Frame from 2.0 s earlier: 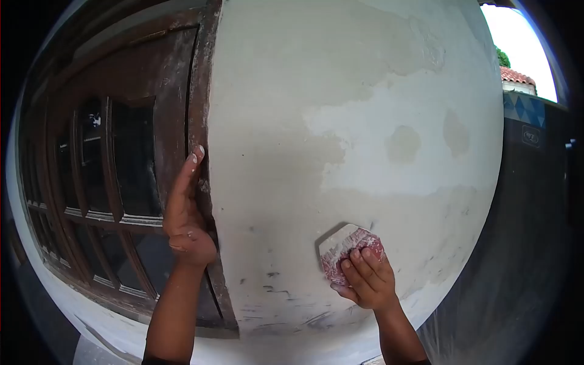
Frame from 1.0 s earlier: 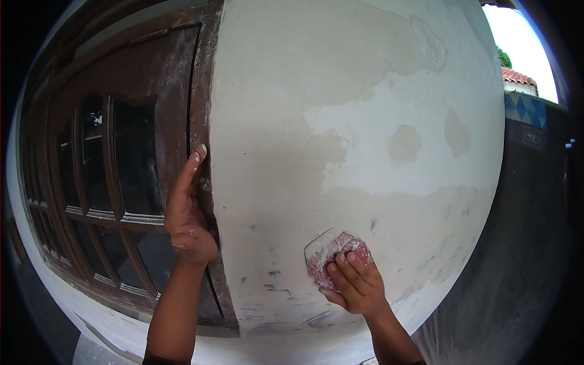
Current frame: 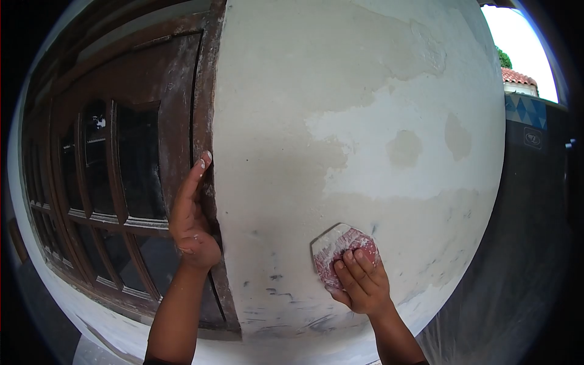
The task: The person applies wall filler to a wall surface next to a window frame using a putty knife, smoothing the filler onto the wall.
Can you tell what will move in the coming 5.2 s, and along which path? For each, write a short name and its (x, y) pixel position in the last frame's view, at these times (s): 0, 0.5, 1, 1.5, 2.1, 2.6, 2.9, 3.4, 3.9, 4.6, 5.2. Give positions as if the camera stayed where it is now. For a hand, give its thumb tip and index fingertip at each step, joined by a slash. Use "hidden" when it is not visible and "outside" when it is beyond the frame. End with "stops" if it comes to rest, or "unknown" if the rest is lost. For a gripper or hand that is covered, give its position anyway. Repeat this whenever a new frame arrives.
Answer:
red plastic putty scraper: (344, 255) (349, 255) (348, 262) (341, 251) (334, 236) (341, 237) (338, 236) (328, 235) (341, 245) (341, 249) (341, 244)
right hand: (330, 285)/(336, 264) (335, 288)/(341, 264) (335, 289)/(339, 270) (328, 284)/(332, 263) (327, 272)/(329, 249) (329, 271)/(333, 249) (327, 272)/(334, 249) (319, 272)/(324, 248) (327, 279)/(334, 256) (328, 283)/(334, 262) (327, 279)/(334, 256)

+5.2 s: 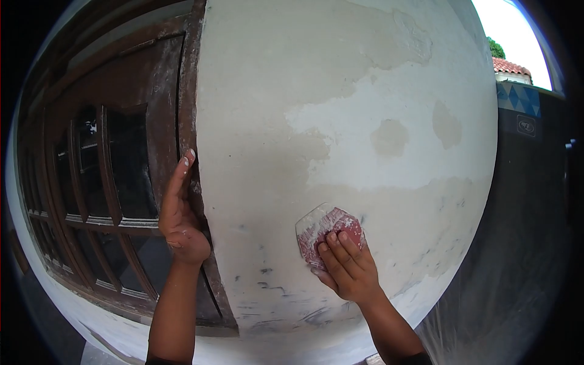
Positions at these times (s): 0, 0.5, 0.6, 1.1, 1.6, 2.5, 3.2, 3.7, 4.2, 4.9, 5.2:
red plastic putty scraper: (329, 235) (323, 236) (330, 251) (332, 257) (330, 250) (329, 254) (332, 249) (334, 255) (334, 272) outside outside
right hand: (317, 272)/(323, 248) (312, 271)/(317, 248) (319, 280)/(322, 260) (318, 285)/(322, 266) (317, 280)/(322, 259) (317, 282)/(321, 262) (319, 283)/(327, 261) (320, 285)/(326, 265) (318, 303)/(329, 283) (371, 364)/(361, 364) (395, 361)/(382, 364)

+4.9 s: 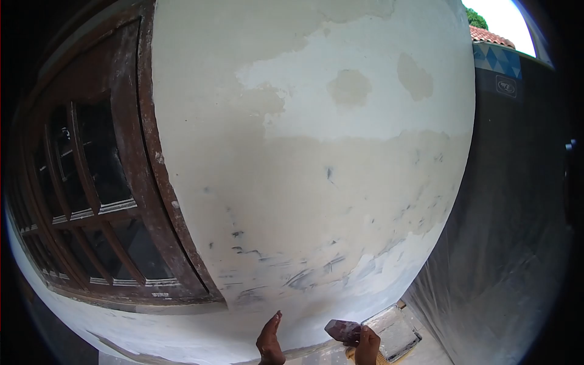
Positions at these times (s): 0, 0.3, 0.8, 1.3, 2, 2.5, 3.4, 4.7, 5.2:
red plastic putty scraper: (345, 331) (371, 330) (411, 330) (393, 344) (388, 339) (387, 341) (399, 335) (326, 259) (253, 214)
left hand: (263, 348)/(274, 317) (322, 343)/(327, 327) (366, 338)/(365, 339) (371, 344)/(370, 350) (366, 341)/(371, 348) (368, 340)/(372, 348) (365, 341)/(368, 349) (166, 326)/(175, 253) (150, 271)/(152, 194)
right hand: (364, 328)/(354, 329) (389, 323)/(376, 328) (420, 325)/(415, 330) (400, 341)/(399, 341) (393, 337)/(392, 336) (391, 338)/(391, 337) (405, 333)/(402, 332) (361, 274)/(341, 256) (255, 250)/(247, 232)

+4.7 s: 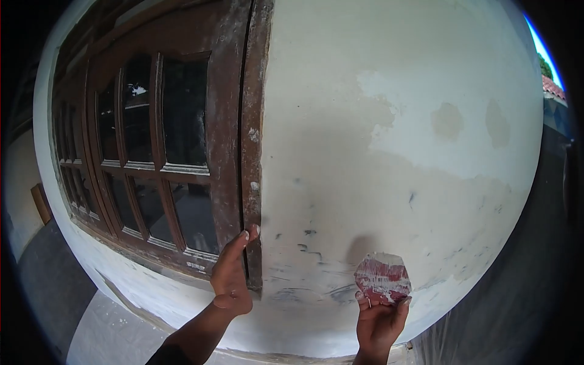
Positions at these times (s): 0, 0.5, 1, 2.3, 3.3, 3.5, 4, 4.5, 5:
red plastic putty scraper: (382, 278) (337, 217) (339, 207) (342, 220) (351, 215) (339, 203) (343, 222) (340, 221) (333, 208)
left hand: (210, 305)/(244, 234) (212, 245)/(236, 168) (216, 250)/(240, 172) unknown
right hand: (409, 301)/(397, 279) (327, 252)/(327, 233) (332, 238)/(329, 220) (330, 248)/(330, 230) (336, 244)/(337, 226) (328, 240)/(335, 218) (327, 252)/(333, 231) (322, 250)/(326, 230) (318, 244)/(326, 222)

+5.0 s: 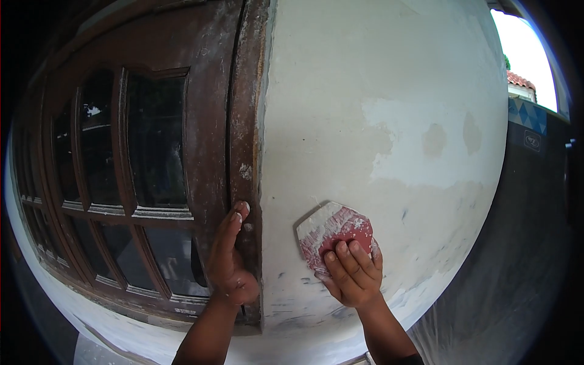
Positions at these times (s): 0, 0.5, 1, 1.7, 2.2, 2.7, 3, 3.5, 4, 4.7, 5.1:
red plastic putty scraper: (334, 237) (328, 236) (333, 250) (330, 239) (338, 251) (339, 249) (330, 252) (345, 257) (343, 247) (340, 246) (349, 241)
right hand: (324, 275)/(329, 253) (317, 277)/(323, 253) (317, 281)/(322, 261) (317, 276)/(323, 256) (325, 280)/(328, 263) (324, 281)/(327, 265) (321, 280)/(319, 265) (331, 285)/(335, 268) (329, 283)/(334, 264) (326, 278)/(328, 261) (333, 271)/(337, 253)

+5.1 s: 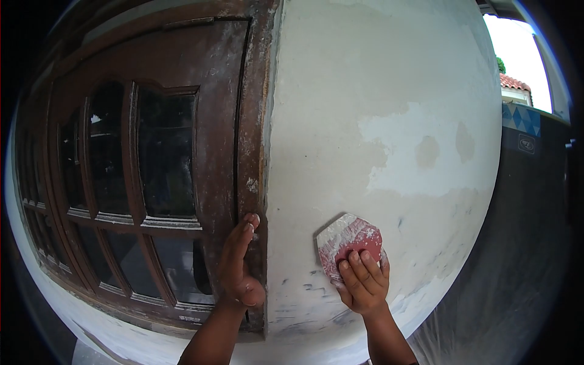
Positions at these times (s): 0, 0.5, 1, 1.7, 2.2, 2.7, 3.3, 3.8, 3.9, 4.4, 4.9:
red plastic putty scraper: (349, 248) (348, 237) (331, 243) (345, 269) (344, 227) (349, 220) (359, 231) (360, 232) (342, 232) (390, 231) (336, 246)
right hand: (334, 277)/(337, 259) (332, 272)/(337, 254) (326, 277)/(326, 262) (343, 293)/(341, 288) (367, 229)/(373, 210) (372, 217)/(379, 200) (375, 230)/(383, 215) (379, 230)/(385, 216) (368, 230)/(374, 215) (404, 245)/(408, 236) (321, 276)/(336, 251)

